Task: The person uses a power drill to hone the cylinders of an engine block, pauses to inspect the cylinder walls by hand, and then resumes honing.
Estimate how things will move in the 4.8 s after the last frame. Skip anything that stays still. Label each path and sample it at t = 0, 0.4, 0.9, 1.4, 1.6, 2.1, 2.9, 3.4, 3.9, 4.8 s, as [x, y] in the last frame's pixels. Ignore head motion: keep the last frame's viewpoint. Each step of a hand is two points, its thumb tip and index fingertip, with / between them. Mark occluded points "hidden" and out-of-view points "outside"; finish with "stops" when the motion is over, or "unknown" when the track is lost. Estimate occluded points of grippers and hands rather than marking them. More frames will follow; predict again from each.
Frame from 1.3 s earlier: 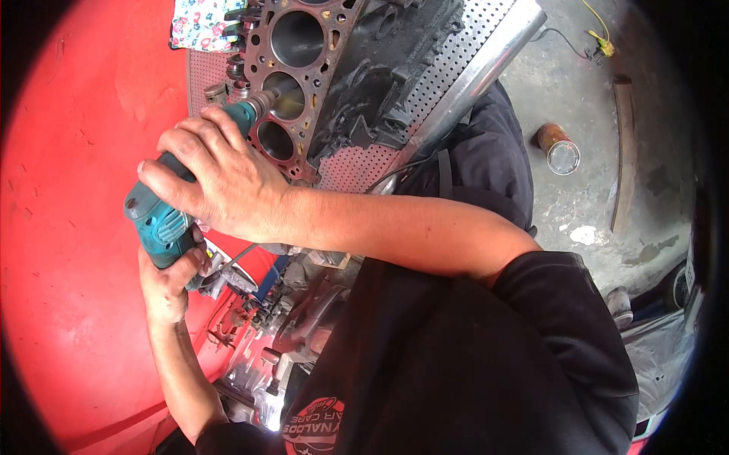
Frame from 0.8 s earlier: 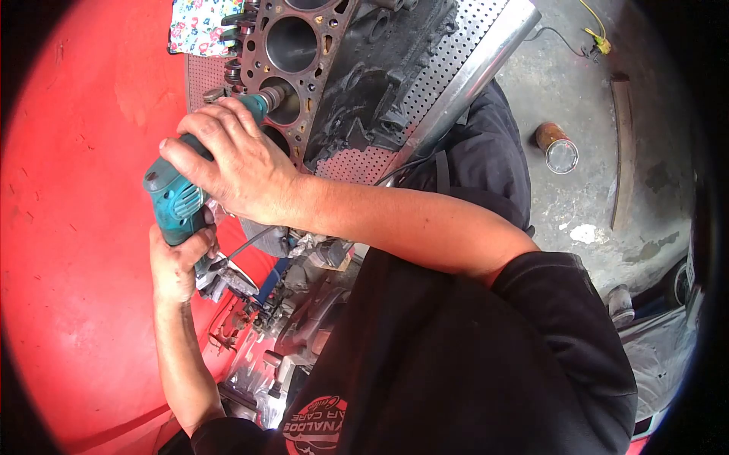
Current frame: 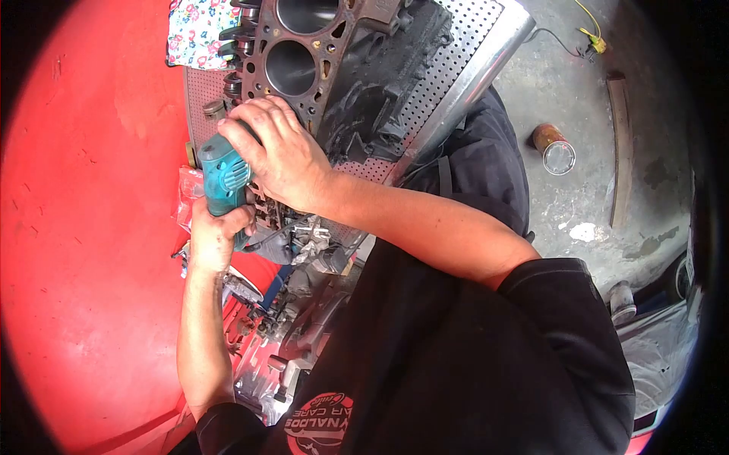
teal power drill with honing attachment: [235, 159] [230, 189] [200, 231] [185, 242] [195, 229] [206, 215] [229, 172] [237, 156] [227, 193] [195, 253]
left hand: [249, 211]/[250, 200] [242, 245]/[242, 232] [216, 296]/[213, 274] [206, 311]/[197, 281] [213, 295]/[211, 277] [222, 280]/[221, 264] [241, 229]/[245, 226] [252, 210]/[255, 205] [243, 252]/[244, 246] [222, 319]/[217, 302]
right hand: [244, 162]/[222, 127] [228, 199]/[205, 167] [192, 262]/[158, 232] [177, 275]/[140, 245] [190, 255]/[152, 226] [203, 235]/[164, 208] [232, 181]/[207, 147] [249, 156]/[223, 122] [228, 197]/[195, 167] [182, 271]/[139, 250]

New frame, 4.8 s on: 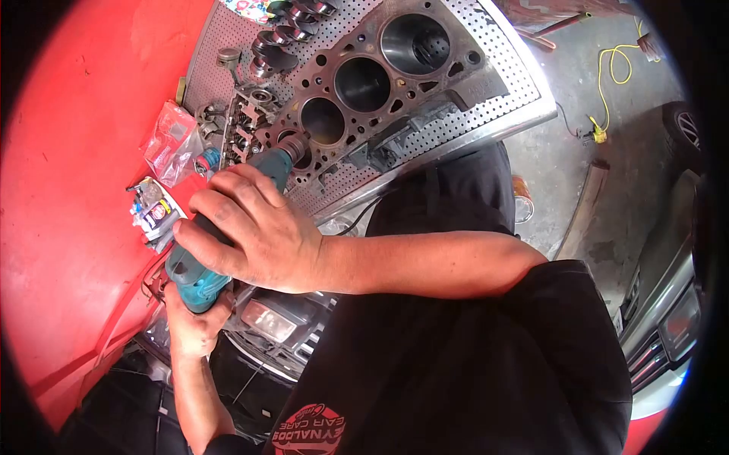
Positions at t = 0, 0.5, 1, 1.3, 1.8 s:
teal power drill with honing attachment: [221, 232] [227, 216] [234, 203] [240, 194] [267, 164]
left hand: [226, 295]/[223, 279] [229, 279]/[228, 265] [235, 267]/[235, 255] [241, 257]/[242, 244] [265, 221]/[267, 215]
right hand: [212, 252]/[179, 229] [219, 232]/[188, 204] [229, 216]/[199, 188] [235, 206]/[210, 177] [276, 169]/[252, 132]

